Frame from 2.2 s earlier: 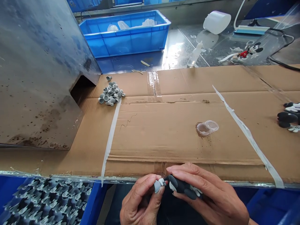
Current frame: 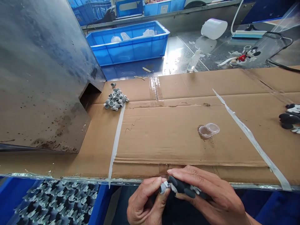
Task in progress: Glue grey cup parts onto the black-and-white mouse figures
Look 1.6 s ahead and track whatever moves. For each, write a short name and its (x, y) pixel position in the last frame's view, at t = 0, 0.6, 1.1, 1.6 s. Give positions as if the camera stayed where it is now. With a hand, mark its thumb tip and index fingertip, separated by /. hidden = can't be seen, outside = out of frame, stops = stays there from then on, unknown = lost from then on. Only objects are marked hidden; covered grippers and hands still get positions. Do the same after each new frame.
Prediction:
right hand: (182, 183)/(172, 175) (186, 189)/(173, 177) (187, 189)/(174, 177) (184, 188)/(173, 176)

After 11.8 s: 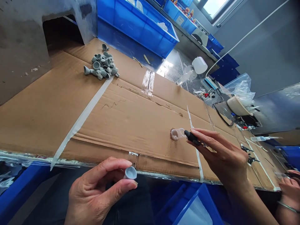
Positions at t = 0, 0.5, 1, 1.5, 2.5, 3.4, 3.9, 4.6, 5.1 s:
black-and-white mouse figure: (193, 138) (208, 142) (189, 166) (169, 174) (167, 171) (167, 171) (163, 172) stops
small grey cup part: (131, 173) (129, 173) (138, 180) (140, 172) stops
left hand: (140, 175)/(127, 164) (139, 178)/(132, 164) (148, 182)/(138, 169) (145, 174)/(138, 165) (148, 175)/(141, 167) (147, 174)/(141, 166) stops
right hand: (192, 138)/(189, 131) (200, 142)/(203, 131) (184, 169)/(186, 157) (165, 178)/(161, 163) (164, 175)/(158, 161) (165, 175)/(159, 161) (160, 174)/(156, 162) stops

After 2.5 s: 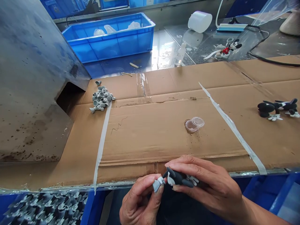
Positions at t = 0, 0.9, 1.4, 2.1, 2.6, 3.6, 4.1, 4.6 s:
right hand: (177, 185)/(168, 170) (178, 184)/(167, 171) (175, 184)/(166, 171) (175, 186)/(166, 173) (175, 185)/(167, 172) (176, 187)/(168, 175) stops

